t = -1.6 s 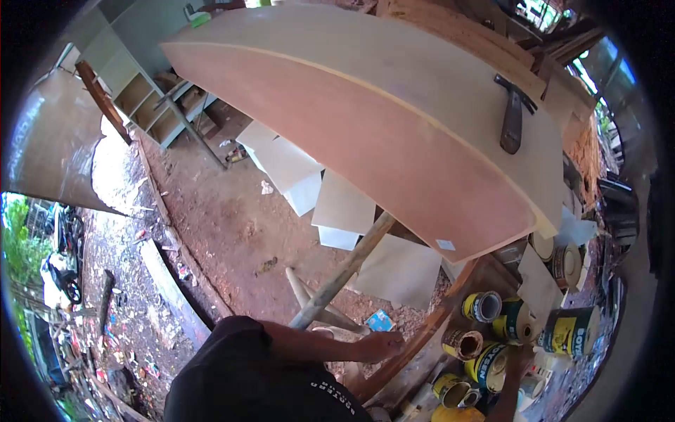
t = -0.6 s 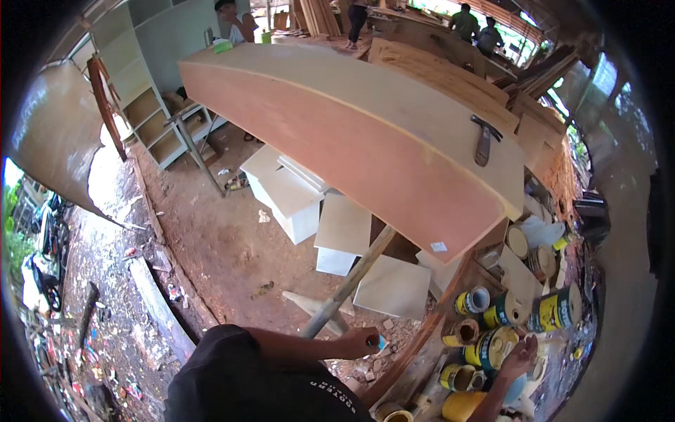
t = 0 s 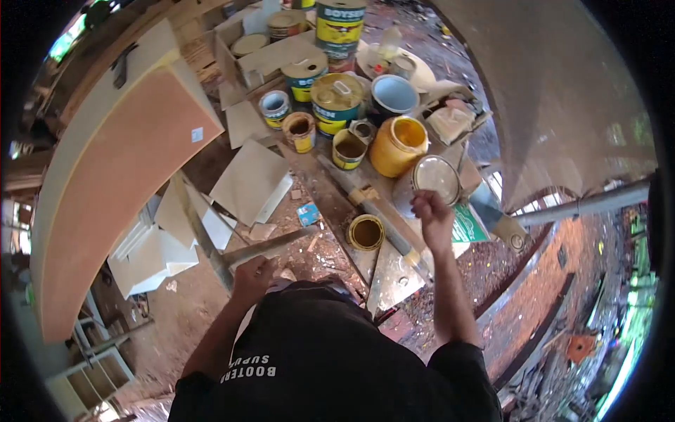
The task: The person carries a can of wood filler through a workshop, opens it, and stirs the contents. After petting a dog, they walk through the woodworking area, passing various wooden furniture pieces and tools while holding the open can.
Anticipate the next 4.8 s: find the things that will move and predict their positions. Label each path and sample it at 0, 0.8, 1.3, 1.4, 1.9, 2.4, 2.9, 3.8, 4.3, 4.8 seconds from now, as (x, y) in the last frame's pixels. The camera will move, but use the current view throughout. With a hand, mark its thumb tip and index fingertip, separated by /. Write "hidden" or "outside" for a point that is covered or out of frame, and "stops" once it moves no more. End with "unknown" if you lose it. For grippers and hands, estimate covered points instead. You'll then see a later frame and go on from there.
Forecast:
open yellow can of wood filler: (365, 232) (354, 235) (255, 246) (228, 262) (170, 339) (151, 355) (132, 348) (102, 372) (89, 385) (82, 390)
left hand: (275, 264)/(273, 268) (216, 277)/(216, 277) (250, 343)/(250, 343) (257, 354)/(258, 355) (275, 395)/(280, 396) (235, 412)/(240, 413) (199, 407)/(205, 407) (180, 409)/(186, 410) (105, 397)/(104, 398) (81, 385)/(80, 389)
right hand: (415, 201)/(414, 195) (353, 238)/(366, 205) (268, 251)/(237, 210) (241, 268)/(207, 228) (179, 342)/(145, 321) (156, 359)/(133, 341) (136, 352)/(119, 339) (104, 374)/(93, 366) (91, 388)/(83, 382) (79, 390)/(75, 388)

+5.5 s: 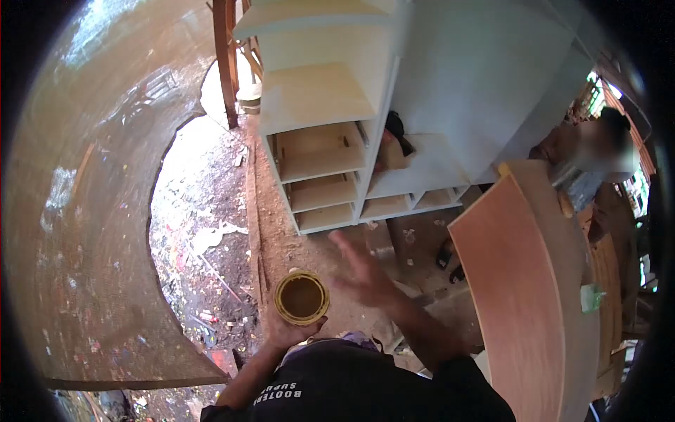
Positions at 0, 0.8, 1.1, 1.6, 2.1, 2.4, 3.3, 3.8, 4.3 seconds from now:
open yellow can of wood filler: (302, 298) (188, 216) (176, 194) (169, 168) (163, 127) (184, 98) (253, 49) (272, 38) (292, 26)
left hand: (323, 320)/(294, 282) (211, 221)/(189, 213) (197, 195)/(172, 192) (184, 170)/(165, 168) (174, 132)/(161, 125) (191, 103)/(183, 96) (254, 54)/(253, 45) (272, 43)/(274, 36) (294, 31)/(291, 23)
right hand: (327, 278)/(338, 236) (337, 248)/(341, 250) (313, 215)/(317, 217) (277, 190)/(287, 193) (277, 180)/(288, 181) (275, 178)/(286, 181) (278, 141)/(279, 151) (270, 134)/(270, 142) (312, 102)/(310, 104)

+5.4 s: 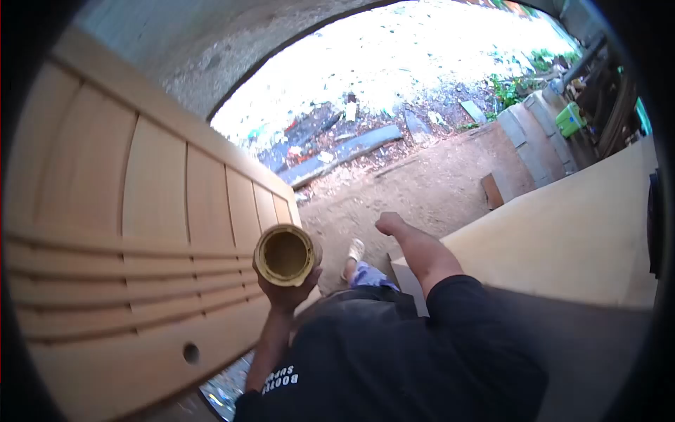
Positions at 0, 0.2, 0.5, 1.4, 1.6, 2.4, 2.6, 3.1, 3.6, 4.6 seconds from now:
open yellow can of wood filler: (287, 255) (289, 197) (321, 129) (481, 61) (504, 66) (552, 73) (560, 79) (574, 91) (584, 103) (602, 134)
left hand: (318, 270)/(278, 244) (318, 213)/(282, 185) (339, 144)/(315, 122) (485, 74)/(483, 61) (507, 77)/(505, 66) (552, 79)/(554, 74) (560, 84)/(562, 80) (574, 96)/(574, 91) (584, 107)/(584, 103) (603, 139)/(601, 130)
right hand: (381, 224)/(384, 226) (391, 191)/(394, 197) (418, 196)/(420, 203) (467, 202)/(463, 204) (494, 177)/(492, 179) (523, 154)/(520, 155) (531, 151)/(528, 151) (559, 157)/(556, 158) (566, 165)/(565, 165) (579, 199)/(577, 198)

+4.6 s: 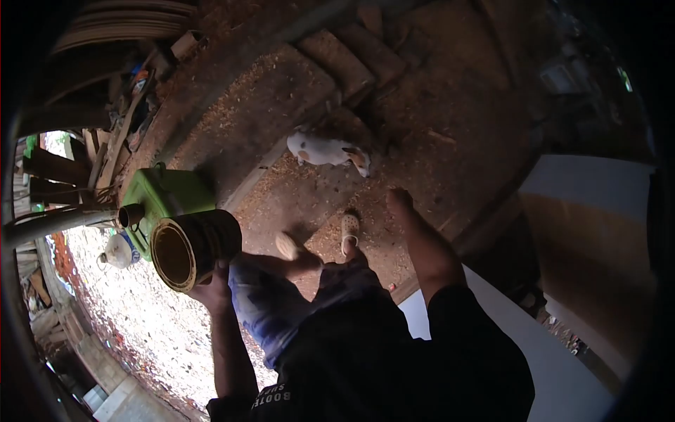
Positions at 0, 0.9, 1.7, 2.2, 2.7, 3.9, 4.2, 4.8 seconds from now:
open yellow can of wood filler: (194, 249) (216, 168) stops
left hand: (221, 256)/(176, 246) (233, 165)/(196, 172) unknown
right hand: (387, 198)/(385, 202) (341, 145)/(345, 147) (349, 154)/(340, 154) (345, 139)/(337, 139) (334, 137)/(327, 140) (331, 138)/(327, 143) stops

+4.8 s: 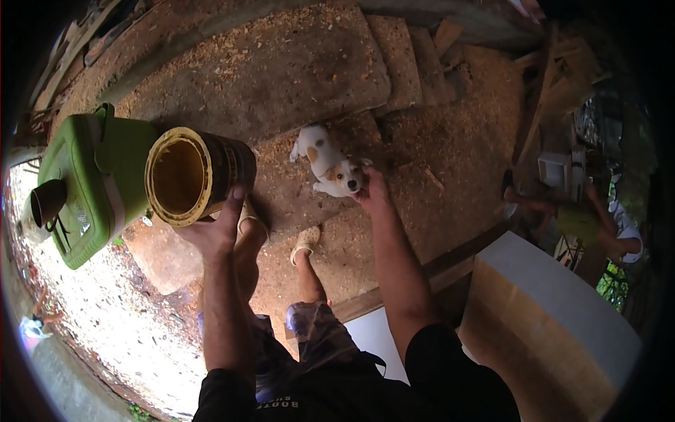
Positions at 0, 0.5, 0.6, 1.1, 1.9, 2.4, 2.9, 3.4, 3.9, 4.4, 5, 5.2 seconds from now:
open yellow can of wood filler: (198, 175) (202, 174) (203, 173) (208, 169) (207, 172) (120, 156) hidden hidden hidden hidden hidden hidden
left hand: (238, 186)/(177, 169) (240, 186)/(184, 168) (242, 186)/(185, 167) (247, 183)/(190, 162) (249, 186)/(191, 166) (178, 187)/(120, 144) unknown
right hand: (365, 166)/(356, 168) (364, 168)/(352, 171) (363, 168)/(352, 170) (364, 171)/(356, 172) (349, 190)/(352, 191) (389, 187)/(391, 187) (373, 258)/(374, 266) (406, 137)/(409, 156) unknown

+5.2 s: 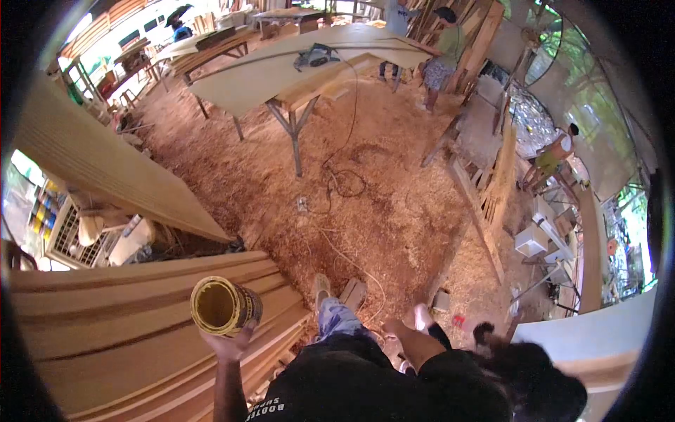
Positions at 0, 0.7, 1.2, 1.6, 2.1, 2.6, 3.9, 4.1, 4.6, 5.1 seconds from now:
open yellow can of wood filler: (225, 307) (194, 156) (166, 135) (149, 114) (141, 106) (138, 92) (130, 76) (129, 75) stops
left hand: (248, 320)/(214, 300) (210, 158)/(186, 155) (178, 137)/(166, 134) (158, 113)/(147, 114) (148, 105)/(139, 105) (144, 91)/(136, 93) (134, 75)/(128, 77) (133, 73)/(129, 75) (129, 73)/(125, 74) (128, 70)/(123, 72)
right hand: (382, 332)/(385, 333) (354, 202)/(354, 205) (235, 140)/(237, 143) (199, 119)/(203, 121) (187, 113)/(189, 115) (169, 90)/(170, 92) (151, 87)/(152, 88) (148, 84)/(148, 86) (151, 80)/(152, 81) (142, 77)/(142, 78)

